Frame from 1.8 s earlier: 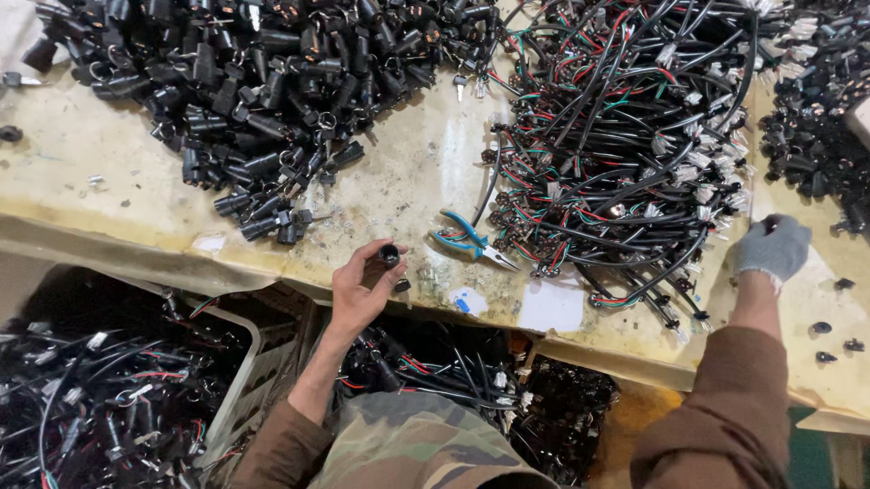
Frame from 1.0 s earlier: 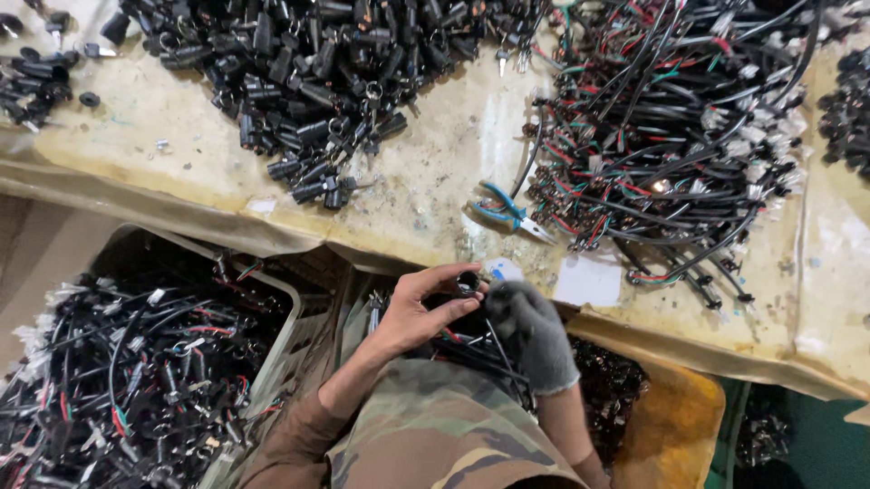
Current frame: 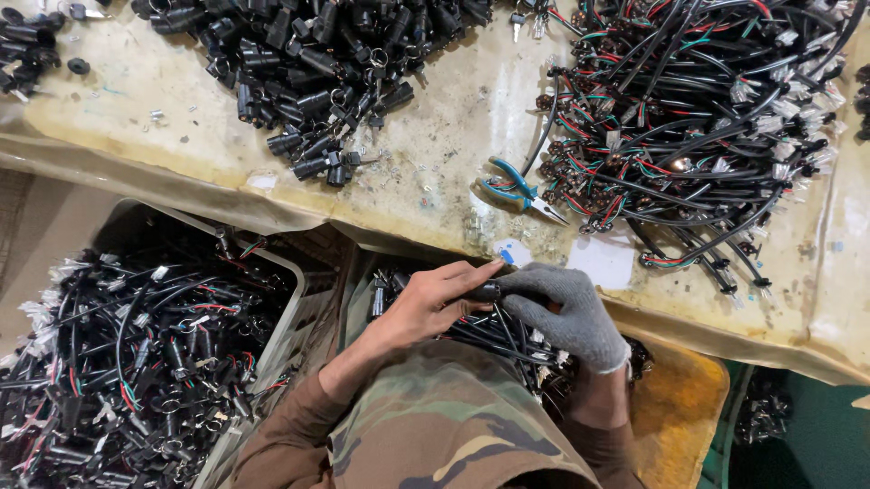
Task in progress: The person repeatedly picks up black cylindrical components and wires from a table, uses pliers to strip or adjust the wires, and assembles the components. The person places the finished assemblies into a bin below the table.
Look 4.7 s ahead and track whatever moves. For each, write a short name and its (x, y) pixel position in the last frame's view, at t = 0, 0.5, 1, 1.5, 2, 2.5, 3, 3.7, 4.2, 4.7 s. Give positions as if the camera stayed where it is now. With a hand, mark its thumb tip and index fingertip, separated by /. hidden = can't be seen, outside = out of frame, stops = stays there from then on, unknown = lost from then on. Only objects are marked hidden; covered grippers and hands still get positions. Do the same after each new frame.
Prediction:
blue-handled pliers: (525, 194) (525, 194) (525, 194) (508, 185) (520, 190) (503, 196) (520, 293) (633, 328) (677, 183) (728, 217)
small black contact insert: hidden hidden hidden (423, 225) (443, 238) (463, 250) hidden hidden hidden hidden
black lock cylinder: (484, 292) (490, 293) (487, 286) (416, 227) (453, 267) (461, 253) (478, 297) (508, 362) hidden hidden
black cable with colored leads: (545, 133) (545, 133) (545, 133) (545, 133) (545, 133) (547, 138) (536, 185) (515, 277) (546, 365) hidden
left hand: (478, 307)/(500, 261) (479, 306)/(511, 269) (486, 300)/(508, 254) (424, 240)/(414, 211) (448, 259)/(462, 266) (485, 267)/(482, 254) (489, 320)/(489, 298) (518, 380)/(520, 354) (455, 363)/(486, 352) (346, 176)/(320, 168)
right hand: (509, 298)/(505, 281) (515, 292)/(515, 276) (509, 289)/(509, 274) (498, 201)/(520, 169) (508, 193)/(520, 173) (491, 196)/(506, 183) (495, 312)/(501, 284) (637, 345)/(590, 350) (649, 167)/(666, 177) (676, 174)/(677, 184)

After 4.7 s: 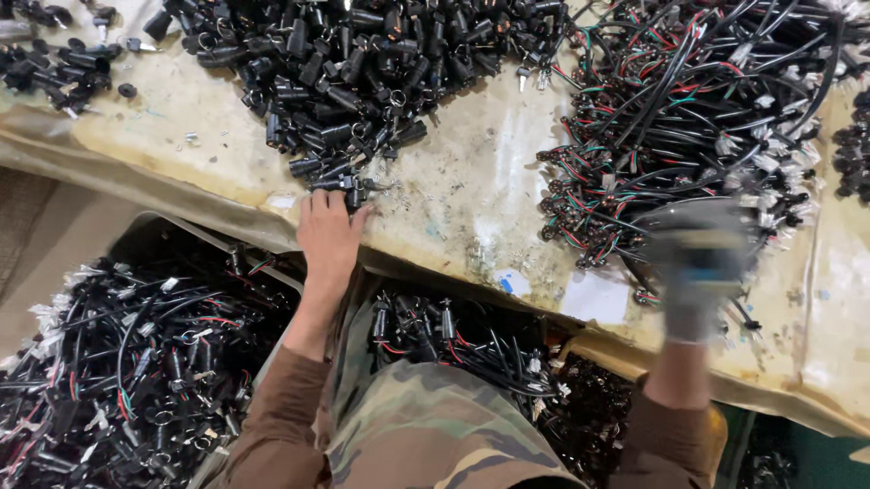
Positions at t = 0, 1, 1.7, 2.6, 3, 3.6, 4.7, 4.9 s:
blue-handled pliers: (707, 258) (560, 319) (628, 347) (665, 200) (529, 242) (527, 239) (625, 359) (595, 352)
black lock cylinder: (328, 187) (504, 306) (513, 381) hidden hidden hidden hidden hidden
black cable with colored leads: hidden (539, 220) (515, 288) hidden hidden hidden hidden hidden
black lock cylinder: hidden (350, 199) (350, 199) (350, 199) (356, 196) (480, 266) (511, 372) (506, 347)
black cable with colored leads: hidden hidden hidden hidden (588, 154) (580, 188) (516, 285) (503, 268)
left hand: (364, 208)/(341, 200) (507, 330)/(509, 310) (525, 404)/(528, 371) (432, 313)/(445, 276) (356, 212)/(350, 188) (491, 295)/(500, 266) (526, 394)/(524, 371) (507, 374)/(507, 355)
right hand: (661, 219)/(662, 228) (533, 305)/(541, 294) (651, 368)/(598, 376) (640, 184)/(658, 178) (524, 249)/(533, 239) (522, 249)/(536, 240) (618, 374)/(578, 379) (560, 347)/(550, 354)

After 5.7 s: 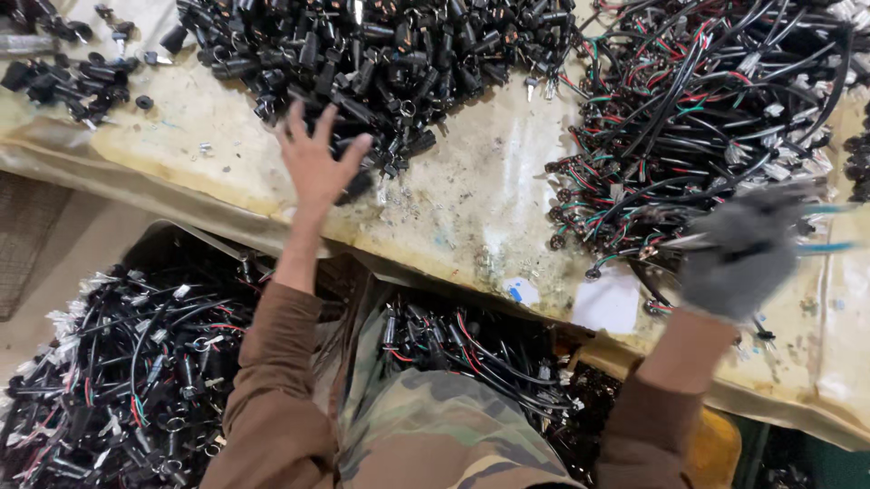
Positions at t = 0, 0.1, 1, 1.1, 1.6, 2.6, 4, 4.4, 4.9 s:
blue-handled pliers: (754, 236) (773, 219) (531, 265) (530, 267) (636, 308) (543, 340) (616, 191) (734, 204) (533, 245)
black lock cylinder: hidden hidden hidden (485, 162) (499, 262) (498, 346) hidden hidden hidden
black cable with colored leads: hidden hidden (612, 204) (607, 205) (634, 215) (516, 262) (524, 399) hidden hidden
black lock cylinder: hidden hidden hidden hidden (447, 180) (447, 180) (447, 180) (447, 180) (467, 185)
left hand: (366, 139)/(327, 102) (391, 154)/(353, 117) (497, 157)/(481, 141) (498, 176)/(485, 155) (506, 276)/(515, 264) (512, 370)/(513, 345) (454, 394)/(478, 377) (447, 230)/(454, 210) (453, 184)/(475, 174)
right hand: (772, 211)/(754, 220) (865, 191)/(835, 210) (529, 267)/(530, 251) (526, 274)/(534, 260) (573, 287)/(590, 283) (516, 358)/(524, 333) (587, 193)/(609, 200) (684, 176)/(684, 184) (532, 258)/(533, 236)

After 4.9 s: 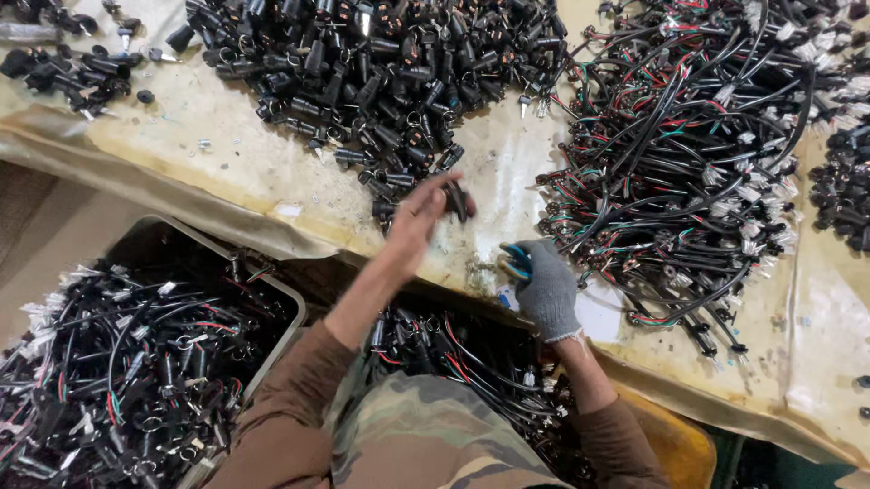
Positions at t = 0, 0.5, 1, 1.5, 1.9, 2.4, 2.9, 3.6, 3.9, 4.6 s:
blue-handled pliers: (517, 261) (521, 262) (532, 342) (524, 344) (617, 362) (630, 209) (716, 182) (502, 275) (499, 264) (517, 351)
black lock cylinder: (457, 201) (482, 287) (485, 334) (483, 347) (506, 398) hidden hidden hidden hidden hidden
black cable with colored leads: (598, 217) (592, 223) (510, 264) (509, 270) (510, 301) (514, 371) hidden hidden hidden hidden
black lock cylinder: hidden (438, 189) (438, 189) (438, 189) (438, 189) (438, 189) (438, 189) (459, 252) (476, 305) (480, 355)
black cable with colored leads: hidden hidden hidden hidden hidden hidden (693, 104) (558, 216) (563, 211) (502, 252)
left hand: (443, 199)/(463, 191) (492, 306)/(502, 296) (495, 359)/(491, 339) (493, 365)/(480, 345) (513, 416)/(508, 394) (451, 409)/(470, 399) (434, 243)/(460, 221) (487, 274)/(464, 242) (473, 341)/(487, 315) (490, 377)/(491, 353)
right hand: (515, 273)/(517, 252) (513, 273)/(521, 260) (497, 327)/(505, 316) (497, 339)/(507, 329) (635, 383)/(585, 388) (593, 204)/(597, 218) (667, 162)/(670, 165) (509, 280)/(505, 266) (498, 276)/(503, 255) (498, 356)/(500, 332)

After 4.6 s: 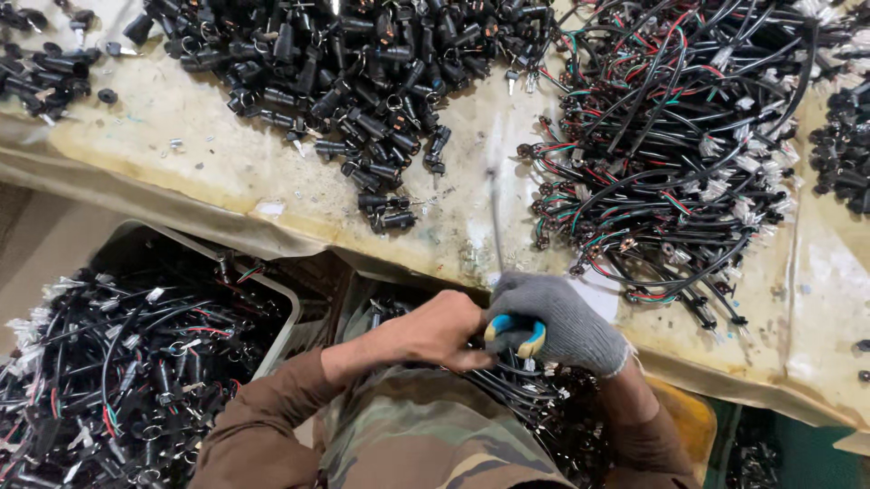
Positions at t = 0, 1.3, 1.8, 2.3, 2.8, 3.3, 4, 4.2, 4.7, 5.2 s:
blue-handled pliers: (515, 333) (592, 355) (689, 198) (769, 221) (504, 246) (569, 257) (594, 347) (623, 343) (656, 341) (662, 287)
black lock cylinder: (477, 338) (499, 375) hidden hidden hidden hidden hidden hidden hidden hidden
black cable with colored leads: (496, 231) (520, 283) (505, 364) hidden hidden hidden hidden hidden hidden hidden
black lock cylinder: (438, 141) (438, 141) (438, 141) (456, 197) (474, 251) (487, 270) (498, 338) (515, 387) (502, 370) hidden
black cable with colored leads: hidden hidden hidden hidden (542, 178) (542, 190) (471, 283) (493, 324) (524, 349) (506, 367)
left hand: (488, 359)/(489, 335) (514, 391)/(507, 374) (439, 381)/(474, 350) (447, 142)/(449, 128) (492, 263)/(476, 231) (494, 279)/(504, 279) (508, 358)/(506, 336) (524, 403)/(521, 377) (503, 398)/(514, 381) (459, 377)/(480, 353)
right hand: (495, 339)/(496, 315) (572, 352)/(551, 363) (684, 196)/(701, 206) (720, 205)/(714, 197) (511, 253)/(512, 232) (535, 253)/(548, 248) (543, 338)/(553, 337) (645, 366)/(599, 377) (630, 306)/(618, 319) (654, 280)/(675, 274)

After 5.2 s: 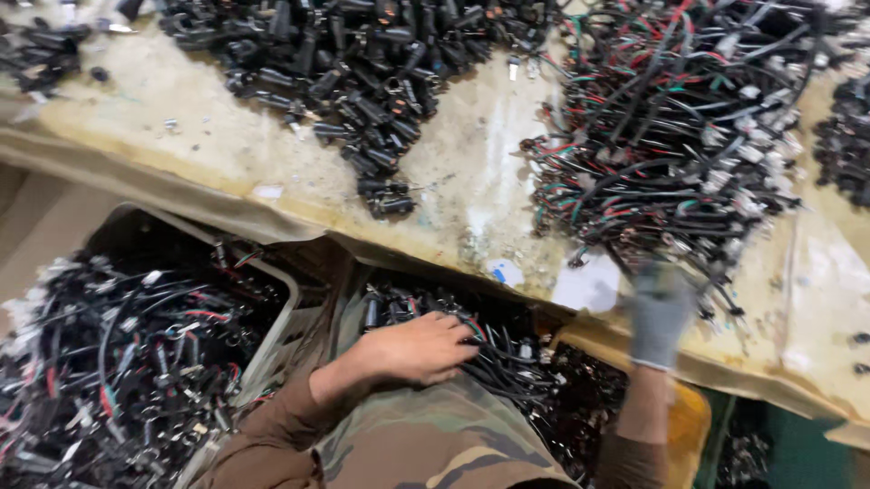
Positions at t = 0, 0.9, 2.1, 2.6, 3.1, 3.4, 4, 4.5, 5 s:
blue-handled pliers: (659, 278) (503, 253) (507, 334) (512, 323) (600, 366) (574, 316) (567, 156) (596, 180) (498, 218)
black lock cylinder: (396, 206) (449, 268) (463, 338) (465, 321) (487, 388) (481, 358) hidden hidden hidden
black cable with colored leads: hidden (573, 188) (459, 245) (463, 251) (492, 289) (477, 270) hidden hidden hidden
black lock cylinder: (372, 187) (372, 187) (372, 187) (372, 187) (372, 187) (372, 187) (372, 187) (371, 186) (426, 274)
black cable with colored leads: hidden hidden hidden hidden hidden hidden hidden (516, 197) (546, 168)
left hand: (455, 370)/(476, 346) (474, 285)/(460, 261) (472, 359)/(468, 339) (471, 346)/(467, 327) (498, 402)/(491, 376) (487, 384)/(492, 364) (402, 254)/(403, 212) (381, 200)/(372, 177) (431, 265)/(456, 266)
right hand: (652, 271)/(673, 266) (513, 265)/(508, 239) (481, 344)/(480, 326) (481, 317)/(488, 308) (583, 381)/(547, 387) (561, 332)/(542, 333) (555, 164)/(566, 151) (550, 177)/(549, 176) (491, 226)/(501, 212)

